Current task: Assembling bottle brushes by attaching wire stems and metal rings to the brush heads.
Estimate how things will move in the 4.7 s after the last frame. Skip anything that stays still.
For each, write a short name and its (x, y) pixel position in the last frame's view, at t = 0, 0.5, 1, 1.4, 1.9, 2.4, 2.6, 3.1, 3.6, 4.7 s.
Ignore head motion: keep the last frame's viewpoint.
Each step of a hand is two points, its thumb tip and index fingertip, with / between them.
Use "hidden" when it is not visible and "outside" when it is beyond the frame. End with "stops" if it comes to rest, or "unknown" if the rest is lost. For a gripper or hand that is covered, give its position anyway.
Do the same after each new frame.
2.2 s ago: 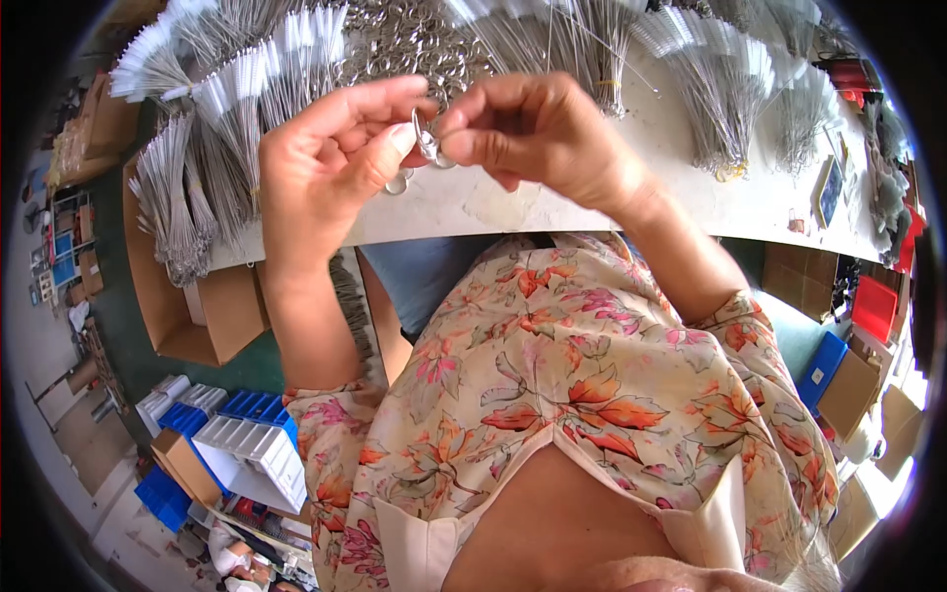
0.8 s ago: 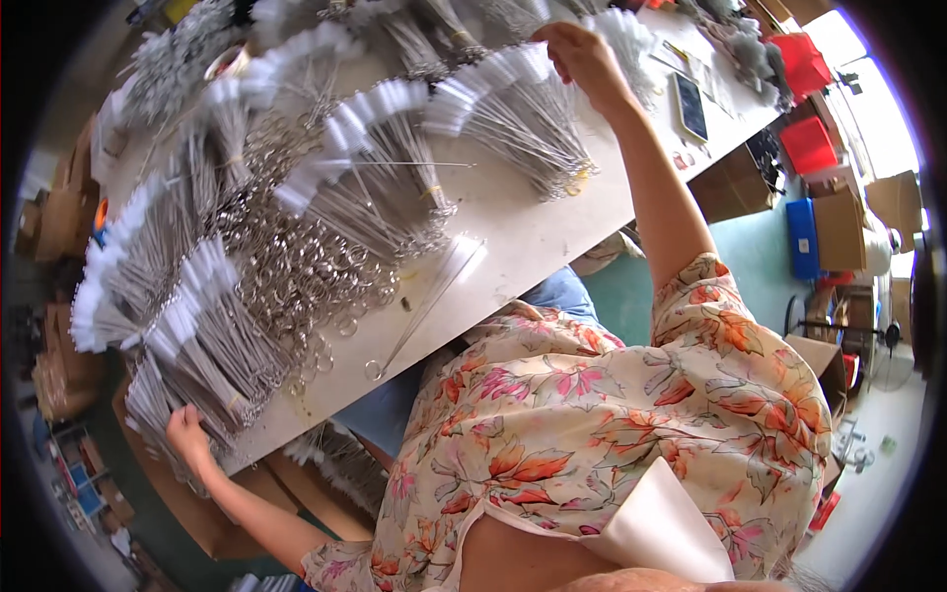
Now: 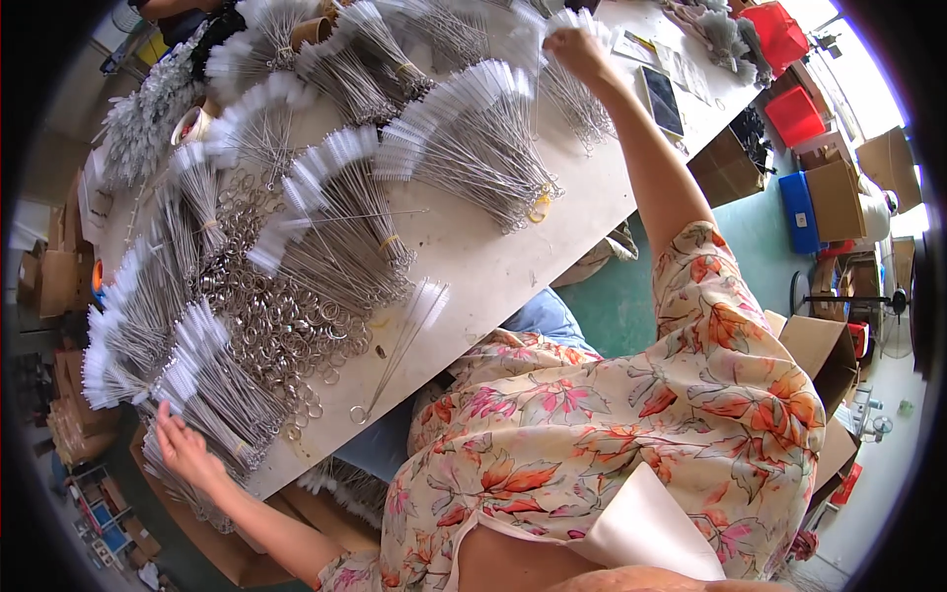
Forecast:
metal split ring: (358, 414) (358, 414) (358, 414) (358, 414) (349, 410) (340, 405) (315, 411) (288, 400) (266, 400) (244, 420)
set of white wire bottle brushes: (405, 340) (405, 340) (405, 340) (405, 340) (399, 347) (391, 355) (389, 344) (302, 406) (274, 398) (289, 417)
bunch of white wire bottle brushes: (562, 44) (430, 103) (363, 425) (316, 368) (382, 402) (407, 327) (351, 397) (297, 399) (266, 403) (281, 425)
left hand: (161, 416)/(163, 401) (254, 362)/(261, 338) (337, 341)/(332, 331) (326, 396)/(196, 354) (392, 415)/(362, 400) (342, 408)/(342, 413) (307, 414)/(302, 401) (291, 413)/(263, 394) (262, 421)/(234, 395) (227, 428)/(234, 410)
right hand: (544, 40)/(548, 47) (429, 52)/(401, 77) (312, 283)/(303, 311) (317, 362)/(320, 367) (385, 392)/(395, 397) (390, 392)/(382, 389) (348, 410)/(342, 407) (304, 403)/(307, 403) (271, 402)/(268, 393) (277, 414)/(277, 409)

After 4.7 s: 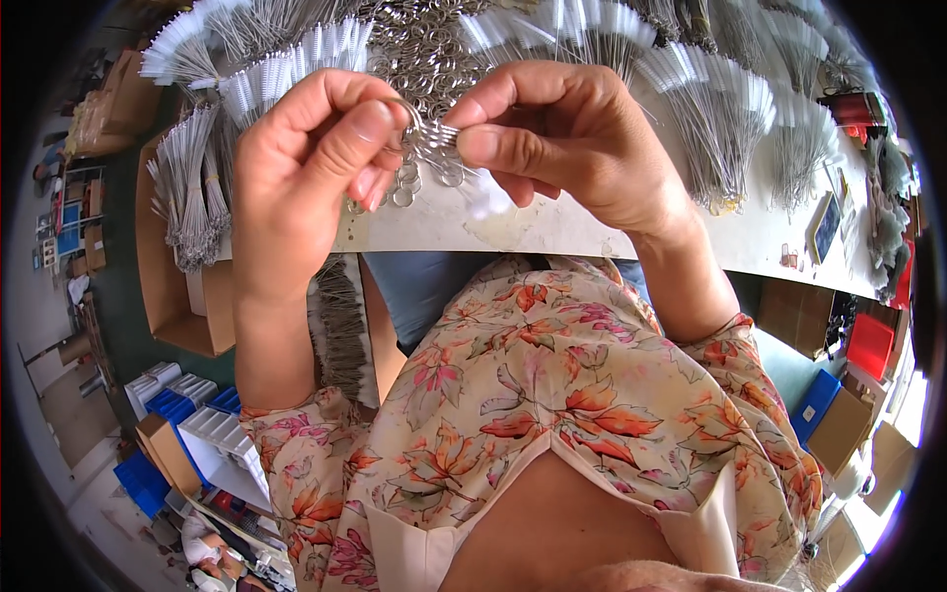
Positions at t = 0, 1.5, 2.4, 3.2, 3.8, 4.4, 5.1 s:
set of white wire bottle brushes: hidden hidden hidden outside outside outside (298, 83)
left hand: (375, 109)/(398, 101) (364, 260)/(364, 257) (230, 42)/(231, 35) outside outside (289, 24)/(301, 19) (303, 113)/(322, 103)
right hand: (468, 144)/(457, 144) (452, 211)/(440, 202) (510, 104)/(496, 94) outside unknown

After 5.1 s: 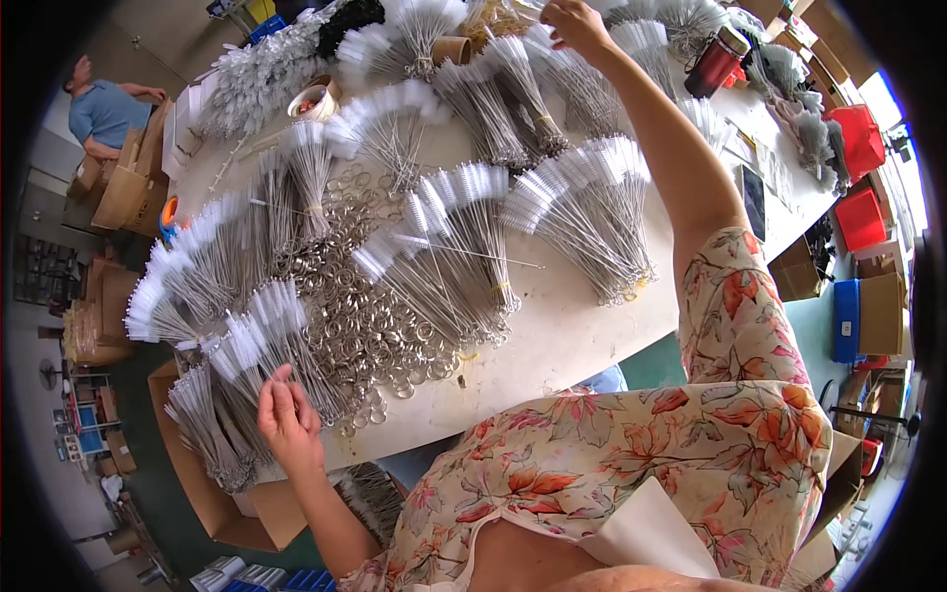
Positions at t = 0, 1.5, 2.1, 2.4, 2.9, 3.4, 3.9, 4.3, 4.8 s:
set of white wire bottle brushes: (266, 363) (398, 233) (546, 320) (590, 298) (599, 290) (481, 353) (448, 379) (358, 426) (354, 428)
metal split ring: hidden hidden hidden hidden (396, 313) (377, 322) (380, 368) (362, 385) (353, 378)
left hand: (281, 386)/(290, 371) (443, 285)/(434, 260) (468, 384)/(461, 372) (480, 394)/(472, 382) (390, 336)/(388, 325) (374, 340)/(370, 332) (355, 400)/(355, 384) (356, 433)/(335, 414) (346, 423)/(328, 399)
right hand: (542, 21)/(544, 22) (416, 271)/(406, 281) (503, 324)/(506, 329) (536, 340)/(536, 337) (523, 351)/(526, 343) (426, 353)/(423, 347) (397, 409)/(389, 408) (373, 436)/(367, 432) (362, 423)/(362, 420)

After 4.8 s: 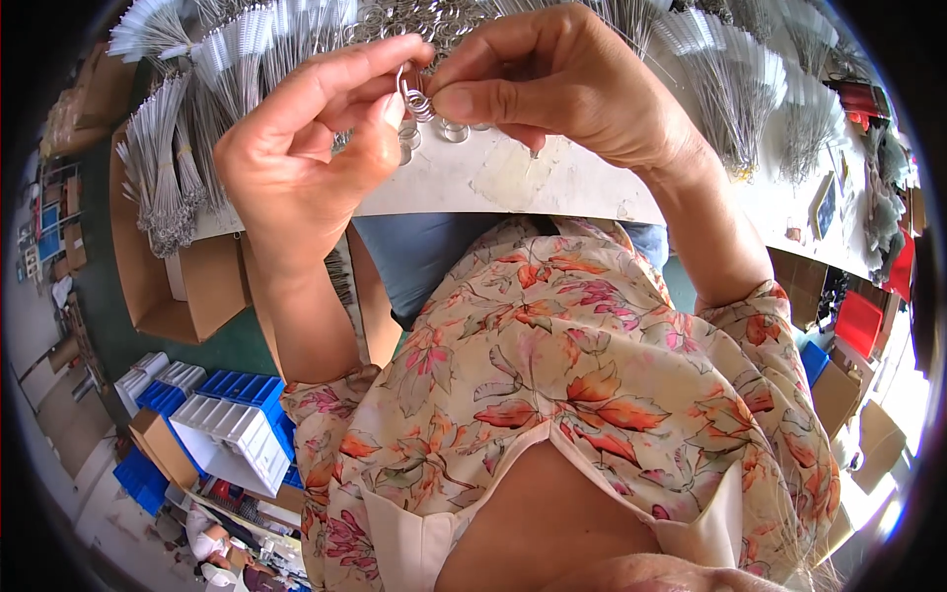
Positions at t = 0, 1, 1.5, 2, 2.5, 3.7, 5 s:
set of white wire bottle brushes: (420, 104) (561, 161) (561, 161) (561, 161) (561, 161) hidden (452, 148)
metal split ring: (404, 86) (449, 199) (449, 199) (449, 199) (449, 199) hidden (466, 135)
bunch of white wire bottle brushes: hidden outside (745, 76) (832, 111) (862, 114) (533, 141) (491, 179)
left hand: (398, 102)/(397, 40) (187, 101)/(188, 92) (192, 156)/(193, 164) (166, 164)/(168, 163) (221, 65)/(256, 53) (588, 244)/(595, 16) (445, 139)/(457, 111)
right hand: (446, 96)/(435, 103) outside (731, 67)/(737, 71) (836, 92)/(825, 88) (866, 109)/(858, 104) (561, 137)/(537, 134) (509, 187)/(498, 178)

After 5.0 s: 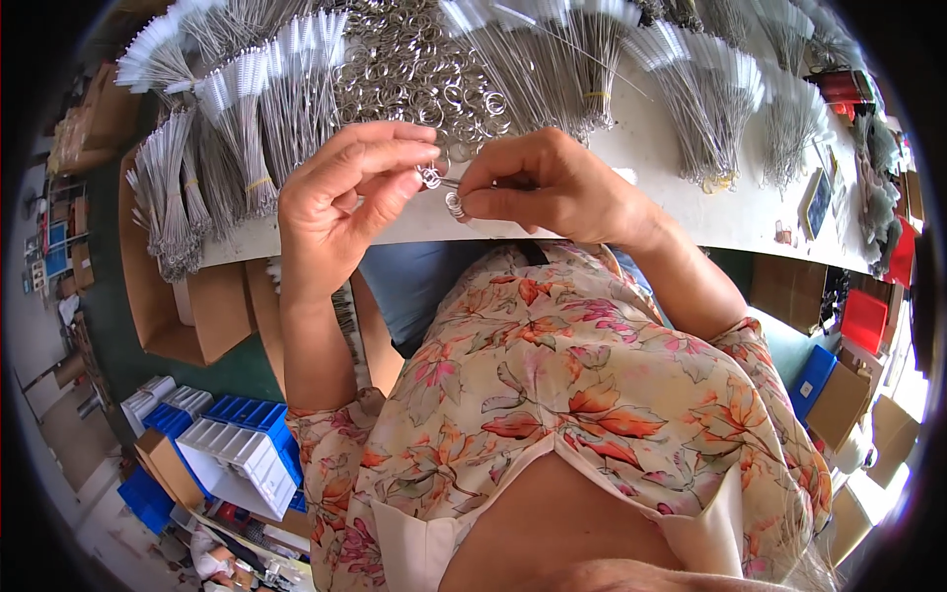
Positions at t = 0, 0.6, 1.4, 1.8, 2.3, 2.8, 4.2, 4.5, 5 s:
set of white wire bottle brushes: (431, 178) (497, 185) (467, 182) (456, 171) (423, 151) (281, 235) hidden hidden hidden
metal split ring: (429, 166) (436, 132) (423, 136) (417, 135) (378, 109) (178, 225) hidden hidden hidden
bunch of white wire bottle brushes: (459, 204) (500, 122) (461, 156) (455, 160) (421, 155) (250, 282) hidden hidden hidden
left hand: (413, 171)/(420, 145) (430, 151)/(420, 106) (423, 116)/(423, 82) (400, 112)/(407, 106) (366, 98)/(393, 95) (152, 207)/(186, 183) outside (243, 6)/(232, 13) outside
right hand: (474, 211)/(466, 203) (516, 115)/(498, 135) (468, 133)/(464, 138) (465, 131)/(456, 136) (442, 138)/(436, 139) (412, 160)/(408, 143) (587, 8)/(582, 2) outside outside

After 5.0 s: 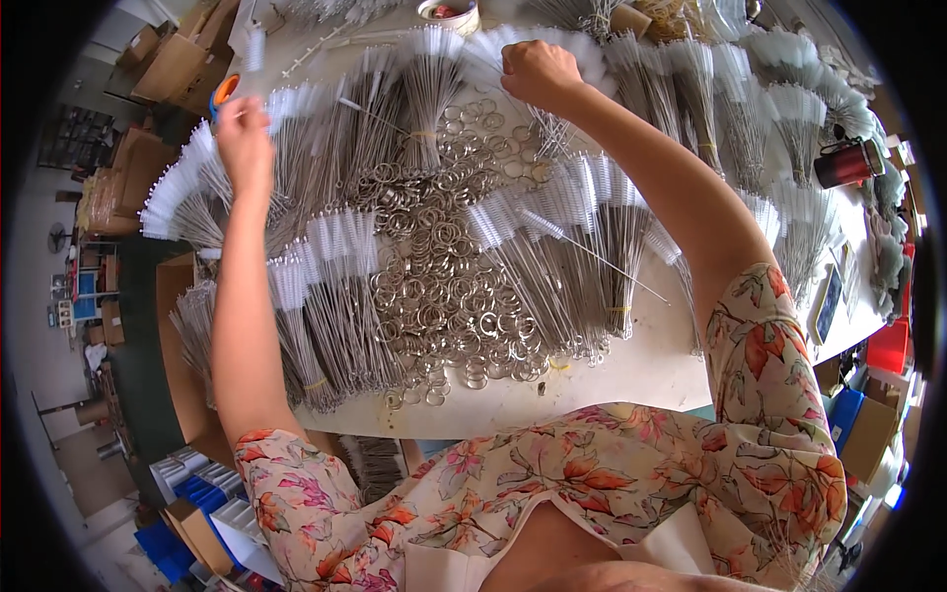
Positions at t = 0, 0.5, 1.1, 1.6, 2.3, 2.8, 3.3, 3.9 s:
bunch of white wire bottle brushes: (253, 74) (340, 102) (299, 143) (265, 354) (293, 381) (309, 392) (518, 283) (725, 347)
left hand: (253, 98)/(256, 101) (360, 116)/(356, 126) (299, 171)/(310, 157) (282, 385)/(307, 366) (318, 414)/(340, 399) (336, 421)/(353, 410) (523, 327)/(517, 305) (560, 397)/(568, 389)
right hand: (507, 79)/(513, 71) (503, 76)/(507, 68) (546, 46)/(543, 45) (730, 75)/(735, 76) (649, 76)/(662, 69) (692, 26)/(697, 25) (533, 348)/(507, 329) (650, 364)/(652, 363)

